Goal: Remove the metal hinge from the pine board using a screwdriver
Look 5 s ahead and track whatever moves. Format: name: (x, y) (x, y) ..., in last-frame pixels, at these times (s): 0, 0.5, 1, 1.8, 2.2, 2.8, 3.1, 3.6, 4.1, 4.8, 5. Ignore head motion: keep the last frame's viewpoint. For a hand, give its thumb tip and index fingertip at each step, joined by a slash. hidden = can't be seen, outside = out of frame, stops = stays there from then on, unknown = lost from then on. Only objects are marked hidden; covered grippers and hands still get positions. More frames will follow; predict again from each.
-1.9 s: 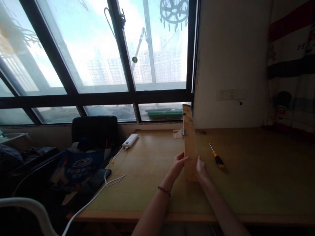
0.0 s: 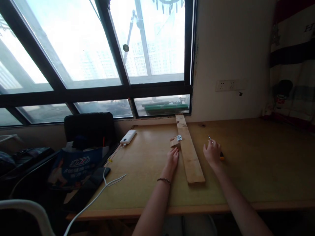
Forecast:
yellow and black screwdriver: (215, 148) (214, 147) (201, 130) (187, 122) stops
left hand: (177, 149)/(175, 148) (173, 144)/(172, 143) (177, 137)/(177, 136) stops
right hand: (206, 146)/(207, 142) (216, 151)/(213, 147) (202, 134)/(203, 126) (184, 122)/(185, 123) (184, 121)/(185, 123) (183, 122)/(185, 123) (182, 125)/(185, 125) (182, 124)/(184, 123) (183, 124)/(186, 122) stops

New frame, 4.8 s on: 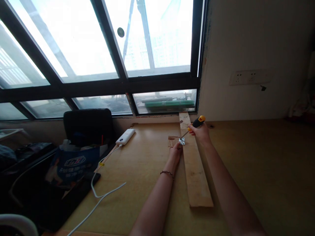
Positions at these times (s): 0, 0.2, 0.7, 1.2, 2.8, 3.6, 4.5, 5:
yellow and black screwdriver: (193, 126) (193, 125) (191, 126) (195, 124) (205, 124) (211, 156) stops
right hand: (188, 125)/(193, 123) (188, 125)/(193, 123) (185, 128)/(189, 125) (190, 122)/(195, 123) (199, 125)/(202, 120) (215, 159)/(207, 154) (180, 146)/(180, 134) (180, 147)/(181, 135)

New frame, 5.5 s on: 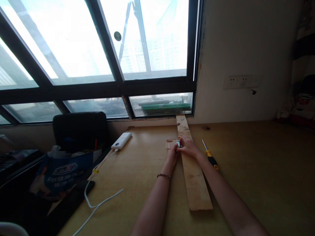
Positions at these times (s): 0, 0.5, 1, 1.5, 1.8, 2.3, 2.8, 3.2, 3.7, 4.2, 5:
left hand: (178, 144)/(179, 143) (177, 144)/(178, 143) (171, 143)/(171, 142) (179, 148)/(178, 146) (178, 146)/(178, 145) (179, 148)/(177, 143) (177, 147)/(177, 143) (178, 147)/(179, 146) (179, 146)/(178, 145) stops

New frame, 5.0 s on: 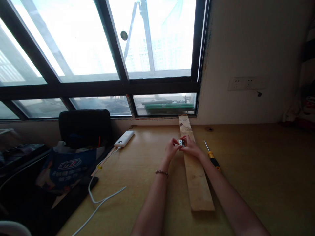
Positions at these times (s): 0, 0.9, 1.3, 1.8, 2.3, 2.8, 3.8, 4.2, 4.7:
small dark screw: (177, 143) (156, 144) (147, 150) stops
left hand: (181, 146)/(179, 144) (157, 143)/(157, 144) (149, 149)/(148, 150) (159, 140)/(155, 140) (180, 143)/(183, 141) stops
right hand: (180, 150)/(182, 139) (180, 150)/(182, 139) (180, 150)/(182, 139) (180, 150)/(182, 139) (180, 149)/(182, 139) (181, 149)/(181, 139) (182, 142)/(181, 141) stops

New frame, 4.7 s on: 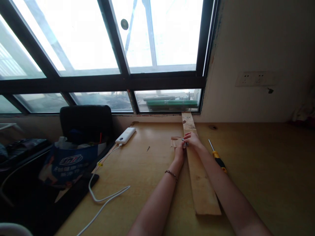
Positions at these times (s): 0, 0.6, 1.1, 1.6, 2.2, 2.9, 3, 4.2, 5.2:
small dark screw: hidden hidden hidden hidden hidden hidden (183, 139) (188, 134) (189, 135)
right hand: (184, 140)/(184, 139) (184, 140)/(184, 139) (184, 141)/(183, 139) (184, 140)/(183, 139) (184, 140)/(183, 139) (183, 139)/(184, 139) (183, 138)/(184, 139) (184, 133)/(187, 135) (186, 133)/(189, 137)

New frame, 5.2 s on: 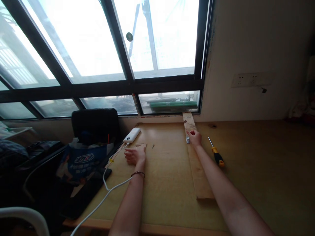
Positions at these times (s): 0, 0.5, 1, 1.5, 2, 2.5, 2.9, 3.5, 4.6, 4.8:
small dark screw: (190, 132) (189, 133) (189, 133) (189, 132) (187, 155) (161, 146) stops
right hand: (187, 131)/(190, 134) (187, 131)/(190, 135) (187, 131)/(190, 134) (187, 131)/(190, 133) (187, 154)/(187, 156) (188, 154)/(191, 153) (189, 154)/(191, 153) (190, 153)/(191, 153) (208, 148)/(207, 153) (214, 152)/(215, 147)

